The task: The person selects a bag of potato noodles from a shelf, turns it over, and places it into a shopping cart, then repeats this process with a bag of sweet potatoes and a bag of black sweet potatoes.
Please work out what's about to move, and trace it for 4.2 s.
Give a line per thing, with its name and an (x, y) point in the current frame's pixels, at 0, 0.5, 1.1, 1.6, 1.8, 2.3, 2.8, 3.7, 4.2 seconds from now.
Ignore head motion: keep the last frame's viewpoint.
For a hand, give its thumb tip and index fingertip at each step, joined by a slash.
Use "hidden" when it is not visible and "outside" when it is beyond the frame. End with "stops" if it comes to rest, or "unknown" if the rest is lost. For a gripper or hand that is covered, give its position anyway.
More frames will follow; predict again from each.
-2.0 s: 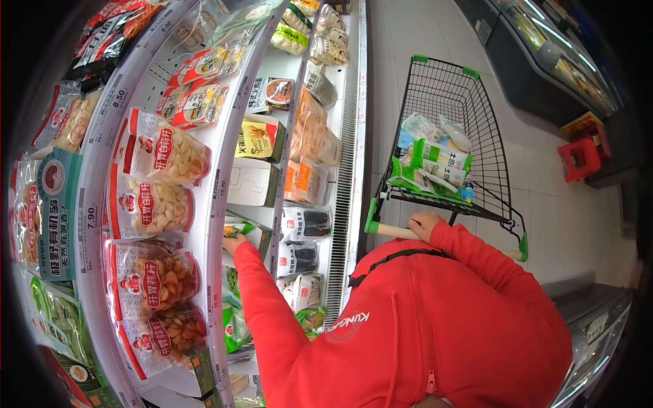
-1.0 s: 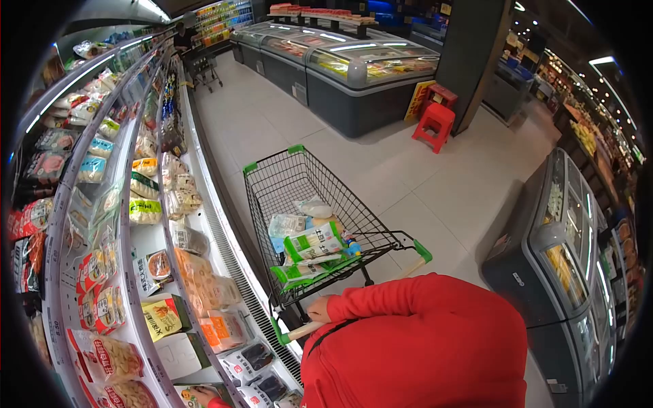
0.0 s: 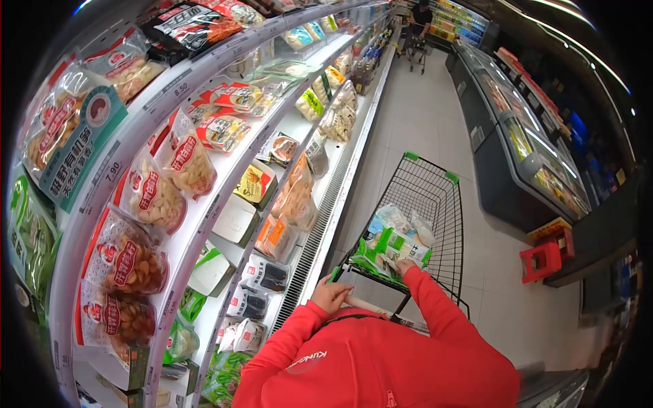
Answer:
green and white potato noodle bag: (382, 261) (381, 257) (379, 256) (372, 254) (345, 278) (331, 275) (341, 264) (341, 264) (316, 254)
left hand: (346, 293)/(351, 290) (348, 294)/(353, 295) (352, 293)/(353, 293) (304, 260)/(339, 262) (285, 273)/(316, 270) (297, 281)/(313, 262) (328, 279)/(326, 255) (320, 275)/(328, 268) (317, 280)/(319, 270)
right hand: (395, 264)/(396, 265) (394, 275)/(398, 273) (397, 267)/(397, 264) (401, 267)/(390, 263) (380, 291)/(372, 291) (369, 294)/(360, 292) (394, 276)/(379, 264) (372, 281)/(361, 275) (338, 305)/(337, 299)

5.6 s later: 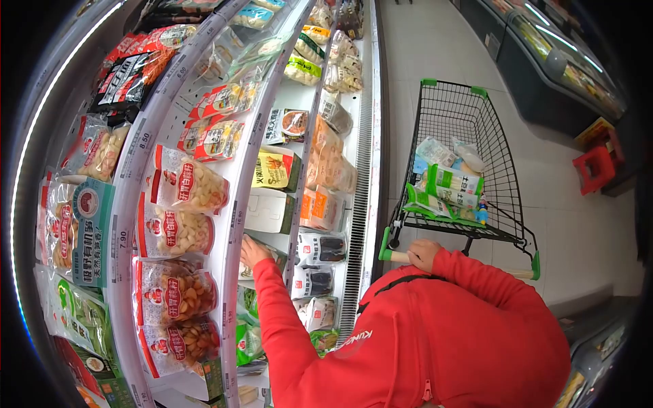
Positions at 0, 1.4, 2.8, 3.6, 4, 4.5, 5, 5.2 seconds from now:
green and white potato noodle bag: (455, 186) (455, 186) (455, 186) (455, 186) (455, 186) (447, 182) (440, 190) (443, 181)
left hand: (255, 244)/(244, 233) (258, 264)/(243, 242) (266, 256)/(253, 242) (285, 257)/(280, 260) (283, 253)/(279, 254) (349, 285)/(350, 281) (353, 290)/(354, 288) (360, 275)/(362, 271)
right hand: (411, 255)/(414, 254) (409, 252)/(414, 254) (410, 252)/(412, 251) (430, 214)/(427, 212) (413, 214)/(414, 209) (411, 212)/(411, 202) (435, 181)/(436, 178) (450, 160)/(446, 164)

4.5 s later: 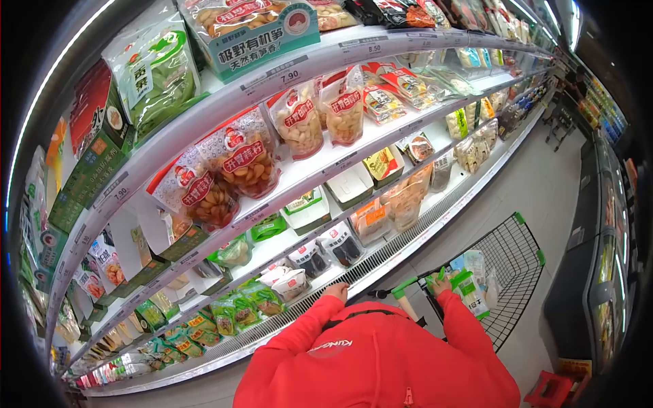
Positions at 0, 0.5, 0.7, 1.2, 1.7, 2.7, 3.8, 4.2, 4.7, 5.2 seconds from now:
green and white potato noodle bag: (467, 292) (456, 292) (469, 287) (408, 276) (410, 249) (418, 258) (299, 199) (314, 199) (320, 199) (311, 200)
left hand: (346, 288)/(347, 286) (344, 294)/(344, 293) (363, 289)/(365, 289) (384, 279)/(398, 280) (387, 282)/(401, 269) (400, 283)/(397, 268) (278, 197)/(280, 196) (302, 196)/(282, 190) (319, 199)/(324, 189) (315, 208)/(316, 186)
right hand: (429, 286)/(434, 279) (463, 283)/(465, 282) (493, 278)/(487, 278) (422, 305)/(417, 305) (438, 296)/(439, 284) (427, 298)/(422, 289) (412, 311)/(407, 305) (413, 310)/(408, 306) (417, 309)/(413, 305) (418, 309)/(414, 306)

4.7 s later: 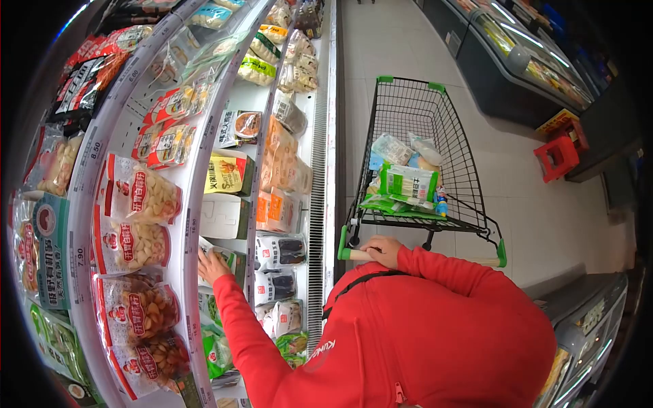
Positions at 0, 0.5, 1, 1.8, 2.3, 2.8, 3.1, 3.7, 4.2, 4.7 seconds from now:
green and white potato noodle bag: (408, 185) (408, 185) (408, 185) (400, 186) (393, 187) (352, 195) (296, 263) (300, 258) (309, 225) (264, 251)
left hand: (218, 257)/(211, 248) (224, 265)/(206, 252) (261, 257)/(260, 249) (329, 276)/(331, 268) (326, 274)/(325, 268) (301, 254)/(330, 244) (282, 270)/(293, 246) (293, 269)/(293, 248) (301, 266)/(290, 253) (278, 266)/(266, 254)
right hand: (370, 251)/(365, 251) (371, 251)/(366, 250) (389, 223)/(385, 221) (377, 213)/(378, 204) (394, 197)/(393, 197) (388, 209)/(378, 206) (354, 284)/(346, 288) (350, 264)/(343, 265) (354, 247)/(345, 249) (350, 268)/(339, 264)

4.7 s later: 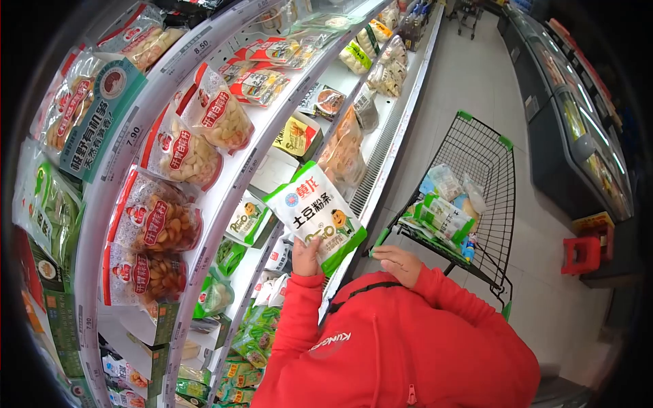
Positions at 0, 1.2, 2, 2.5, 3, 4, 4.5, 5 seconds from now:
green and white potato noodle bag: (314, 217) (251, 217) (248, 214) stops
green and white potato noodle bag: (444, 219) (444, 219) (449, 216) (443, 218) (445, 217) (414, 240) (406, 240) (314, 219)
left hand: (317, 238)/(310, 222) (274, 217)/(263, 207) (272, 217)/(268, 217) (325, 251)/(325, 247) (359, 259)/(360, 255) (398, 267)/(385, 218) (377, 218)/(381, 223) (335, 219)/(338, 224)
right hand: (385, 266)/(376, 259) (413, 268)/(412, 268) (455, 229)/(455, 229) (449, 246)/(453, 248) (451, 227)/(451, 229) (463, 228)/(451, 236) (447, 218)/(431, 201) (396, 270)/(394, 256)

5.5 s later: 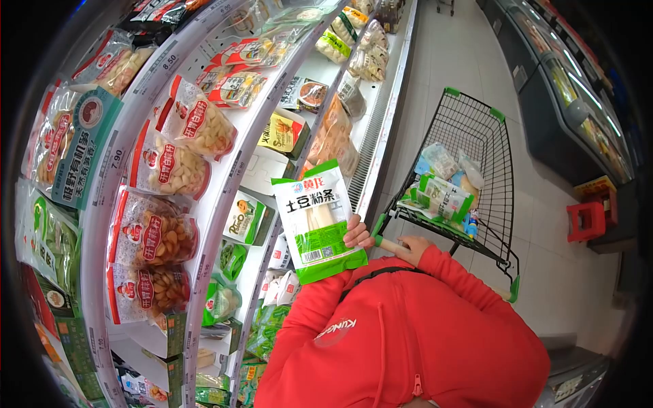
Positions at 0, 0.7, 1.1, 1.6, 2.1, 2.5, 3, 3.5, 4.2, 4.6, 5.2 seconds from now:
green and white potato noodle bag: (318, 221) (316, 226) (304, 212) (292, 200) (255, 180) (252, 168) (252, 172) (257, 163) (259, 159) (251, 164) (248, 173)
left hand: (344, 225)/(345, 230) (325, 226)/(335, 234) (305, 222)/(310, 218) (279, 215)/(280, 212) (235, 186)/(237, 186) (242, 184)/(243, 185) (244, 184)/(242, 186) (241, 172)/(233, 177) (263, 158)/(249, 153) (268, 167)/(257, 155) (257, 159)/(245, 159)
right hand: (396, 253)/(399, 240) (423, 223)/(428, 214) (424, 230)/(428, 223) (433, 214)/(436, 208) (447, 194)/(448, 188) stops

